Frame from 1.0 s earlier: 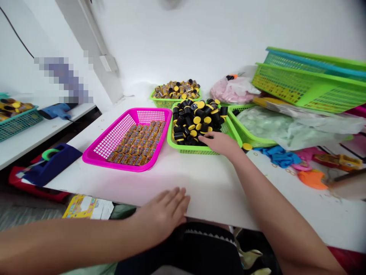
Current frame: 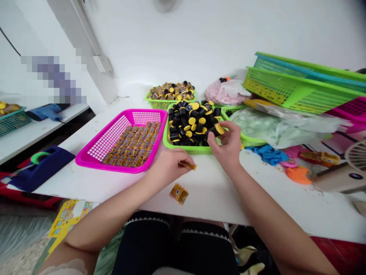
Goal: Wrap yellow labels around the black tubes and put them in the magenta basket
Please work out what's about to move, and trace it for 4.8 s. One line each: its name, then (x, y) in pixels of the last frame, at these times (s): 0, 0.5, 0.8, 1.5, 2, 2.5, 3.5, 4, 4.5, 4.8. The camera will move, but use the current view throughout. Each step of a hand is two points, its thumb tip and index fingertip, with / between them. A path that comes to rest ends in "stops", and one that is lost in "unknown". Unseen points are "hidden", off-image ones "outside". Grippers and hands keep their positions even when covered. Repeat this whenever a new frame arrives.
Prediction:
black tube with yellow cap: (217, 131) (204, 143) (199, 144) (191, 149) (189, 151) (187, 152) (183, 157) (139, 112) hidden hidden
black tube with yellow cap: hidden hidden hidden hidden hidden hidden hidden (206, 140) (217, 122) (220, 126)
yellow printed label: (189, 165) (194, 156) (190, 153) (180, 155) (181, 157) (183, 157) (185, 166) hidden hidden hidden
left hand: (189, 165)/(194, 164) (192, 157)/(187, 139) (192, 156)/(177, 133) (190, 158)/(174, 132) (192, 159)/(192, 152) (194, 159)/(180, 133) (195, 163)/(181, 132) (146, 114)/(144, 114) (154, 112)/(151, 108) (174, 146)/(173, 144)
right hand: (211, 133)/(216, 122) (205, 135)/(200, 129) (198, 140)/(194, 132) (188, 150)/(186, 139) (189, 152)/(184, 142) (187, 153)/(185, 145) (185, 166)/(183, 158) (205, 144)/(204, 139) (212, 127)/(211, 118) (215, 132)/(211, 122)

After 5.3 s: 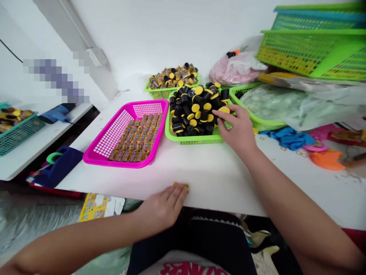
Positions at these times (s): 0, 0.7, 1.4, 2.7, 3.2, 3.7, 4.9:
black tube with yellow cap: (224, 114) (215, 118) (199, 135) (191, 147) (181, 147) (183, 146) (180, 151)
yellow printed label: (182, 186) (199, 139) (185, 144) (189, 154) (182, 150) (183, 151) (180, 154)
left hand: (174, 200)/(186, 191) (198, 140)/(199, 138) (195, 147)/(189, 125) (190, 148)/(179, 123) (197, 151)/(184, 129) (198, 152)/(183, 126) (195, 156)/(183, 127)
right hand: (220, 118)/(211, 111) (216, 119)/(214, 103) (199, 136)/(198, 143) (202, 139)/(190, 135) (187, 158)/(176, 142) (186, 157)/(178, 143) (186, 161)/(176, 148)

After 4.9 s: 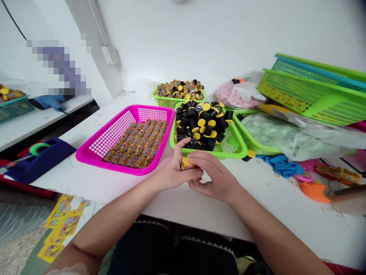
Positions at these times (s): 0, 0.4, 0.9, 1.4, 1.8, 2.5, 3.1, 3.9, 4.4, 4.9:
black tube with yellow cap: (187, 163) (178, 164) (137, 110) hidden hidden hidden hidden hidden hidden hidden
black tube with yellow cap: hidden hidden hidden (211, 141) (228, 137) (224, 143) (219, 153) (212, 159) (209, 164) (197, 159)
yellow printed label: (186, 167) (173, 169) hidden hidden hidden hidden hidden hidden hidden hidden
yellow printed label: (177, 177) (177, 177) (177, 177) (177, 177) (183, 177) (203, 175) (199, 167) (192, 161) (197, 166) (194, 166)
left hand: (202, 172)/(190, 139) (183, 168)/(180, 152) (141, 114)/(139, 114) unknown
right hand: (191, 175)/(186, 161) (194, 169)/(197, 150) (202, 149)/(204, 144) (210, 148)/(210, 143) (221, 137)/(224, 129) (219, 148)/(229, 143) (228, 150)/(221, 145) (210, 162)/(210, 154) (212, 171)/(208, 156) (194, 176)/(196, 153)

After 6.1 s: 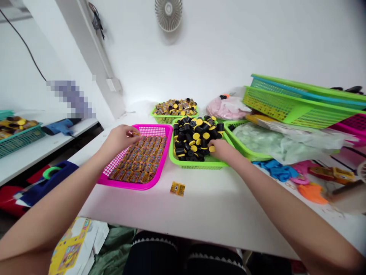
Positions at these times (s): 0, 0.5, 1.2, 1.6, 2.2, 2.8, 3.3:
black tube with yellow cap: (131, 134) (135, 141) hidden hidden hidden hidden hidden
black tube with yellow cap: (212, 148) (220, 149) (219, 153) (217, 155) (213, 161) (206, 166) (195, 164)
yellow printed label: (177, 189) (177, 189) (178, 211) (179, 223) (199, 170) (197, 170) (197, 167)
left hand: (143, 138)/(140, 137) (149, 127)/(146, 124) (179, 183)/(180, 171) (173, 243)/(183, 228) (199, 170)/(200, 160) (202, 176)/(188, 145) unknown
right hand: (213, 151)/(209, 147) (216, 151)/(215, 143) (216, 154)/(212, 148) (215, 156)/(210, 149) (217, 157)/(213, 155) (207, 172)/(206, 162) (195, 173)/(198, 161)

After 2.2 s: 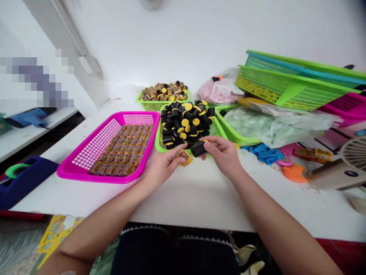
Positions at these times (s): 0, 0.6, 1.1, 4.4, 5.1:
black tube with yellow cap: (200, 149) (192, 155) (181, 153) hidden hidden
yellow printed label: (185, 159) (182, 160) (175, 158) hidden hidden
left hand: (186, 159)/(188, 148) (188, 165)/(174, 132) unknown
right hand: (204, 144)/(200, 142) (193, 161)/(193, 150) (181, 163)/(185, 149) unknown

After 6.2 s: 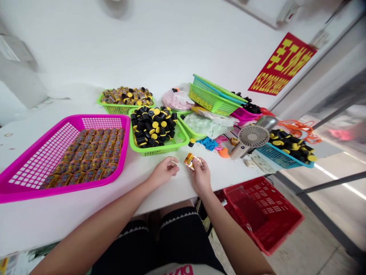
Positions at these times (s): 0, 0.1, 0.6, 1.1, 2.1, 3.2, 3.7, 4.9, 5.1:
black tube with yellow cap: hidden hidden hidden hidden hidden (168, 130) (185, 124) (186, 133) (182, 137)
stack of yellow labels: (192, 161) (199, 164) (224, 181) (187, 175) (144, 167) (146, 162) stops
left hand: (180, 169)/(178, 168) (182, 174)/(180, 172) (215, 148)/(212, 145) (182, 183)/(179, 167) (140, 176)/(146, 171) (147, 165)/(142, 170) (145, 168)/(144, 171) (162, 171)/(165, 170) (160, 168)/(165, 166)
right hand: (195, 159)/(196, 160) (202, 162)/(202, 163) (225, 178)/(224, 177) (187, 170)/(186, 167) (162, 145)/(152, 146) (162, 132)/(161, 128) (186, 122)/(180, 123) (185, 133)/(184, 119) (182, 134)/(180, 122)

